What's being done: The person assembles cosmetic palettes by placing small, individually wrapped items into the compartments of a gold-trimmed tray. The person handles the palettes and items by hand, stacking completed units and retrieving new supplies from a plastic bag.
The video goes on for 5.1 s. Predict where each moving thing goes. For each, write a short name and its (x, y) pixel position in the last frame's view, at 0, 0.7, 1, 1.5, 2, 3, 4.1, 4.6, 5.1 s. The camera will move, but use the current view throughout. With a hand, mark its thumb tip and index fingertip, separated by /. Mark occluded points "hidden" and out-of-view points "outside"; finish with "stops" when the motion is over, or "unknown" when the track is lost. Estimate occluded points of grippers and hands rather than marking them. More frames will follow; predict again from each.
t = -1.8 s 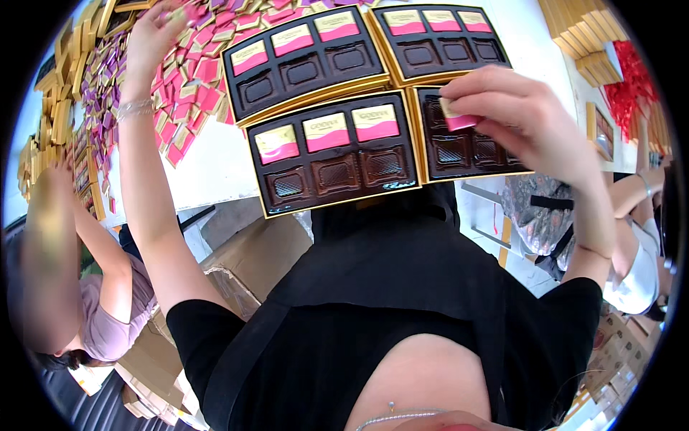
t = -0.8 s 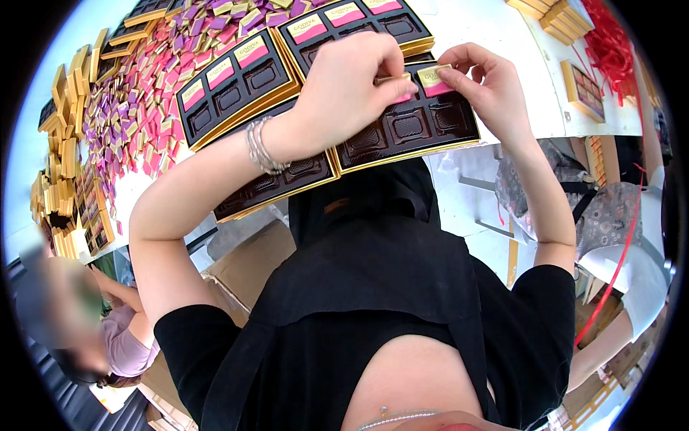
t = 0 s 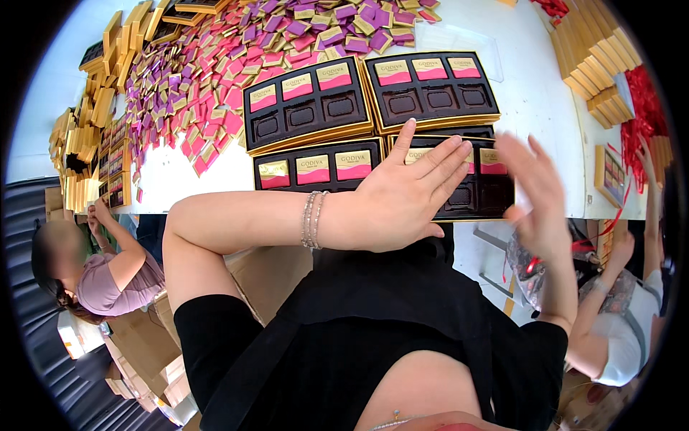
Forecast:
purple and gold wrapped chocolate: hidden hidden (361, 43) (346, 104) stops
purple and gold wrapped chocolate: hidden hidden (396, 13) (371, 63) (306, 71) (261, 110) (267, 124) stops
purple and gold wrapped chocolate: hidden hidden hidden hidden hidden (378, 80) (291, 119) (299, 115) (305, 114)
left hand: (437, 235)/(468, 166) (338, 41)/(332, 29) (348, 55)/(342, 41) (353, 79)/(347, 43) (297, 64)/(299, 51) (258, 108)/(261, 97) (278, 125)/(267, 84) (286, 124)/(279, 81) (301, 41)/(304, 19)
right hand: (495, 201)/(504, 139) (370, 5)/outside (393, 7)/(403, 10) (390, 50)/(389, 52) (398, 46)/(392, 49) (392, 79)/(369, 59) (311, 121)/(289, 102) (337, 175)/(313, 107) (353, 17)/(338, 11)

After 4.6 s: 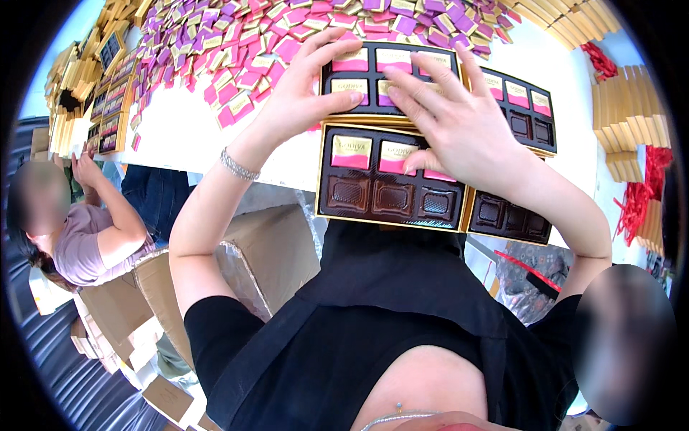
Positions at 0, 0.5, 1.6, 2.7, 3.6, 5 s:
purple and gold wrapped chocolate: hidden (371, 6) (453, 93) hidden (345, 196) (345, 196)
purple and gold wrapped chocolate: hidden (424, 5) (502, 112) (495, 122) stops
purple and gold wrapped chocolate: hidden hidden hidden hidden (471, 50) (523, 131)
purple and gold wrapped chocolate: hidden hidden hidden hidden (540, 107) (545, 138)
left hand: (359, 98)/(361, 48) (372, 13)/outside (439, 89)/(449, 61) (354, 229)/(360, 200) (479, 42)/(487, 35) (463, 27)/(451, 15)
right hand: (407, 169)/(399, 90) (431, 9)/outside (504, 98)/(505, 100) (451, 1)/outside (537, 98)/(532, 87) (556, 97)/(549, 82)

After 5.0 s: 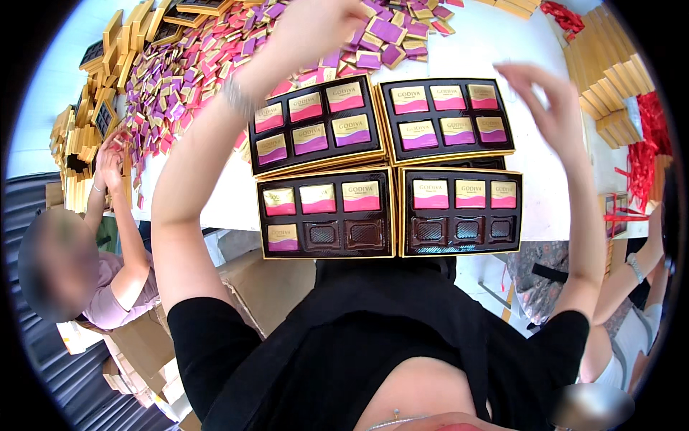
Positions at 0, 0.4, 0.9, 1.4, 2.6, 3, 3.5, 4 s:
purple and gold wrapped chocolate: hidden hidden hidden hidden hidden (344, 18) (429, 201) (431, 224)
purple and gold wrapped chocolate: hidden hidden hidden hidden hidden (380, 15) (495, 206) (485, 214)
left hand: (378, 41)/(367, 32) (325, 39)/(316, 24) (316, 255)/(325, 222) (322, 256)/(332, 222) (295, 91)/(301, 68) (333, 26)/(339, 18) (423, 188)/(432, 178) (440, 211)/(445, 203)
right hand: (499, 79)/(489, 65) (361, 35)/(363, 32) (371, 216)/(341, 205) (379, 212)/(369, 205) (365, 27)/(353, 22) (375, 12)/(371, 13) (498, 182)/(496, 160) (505, 206)/(503, 198)

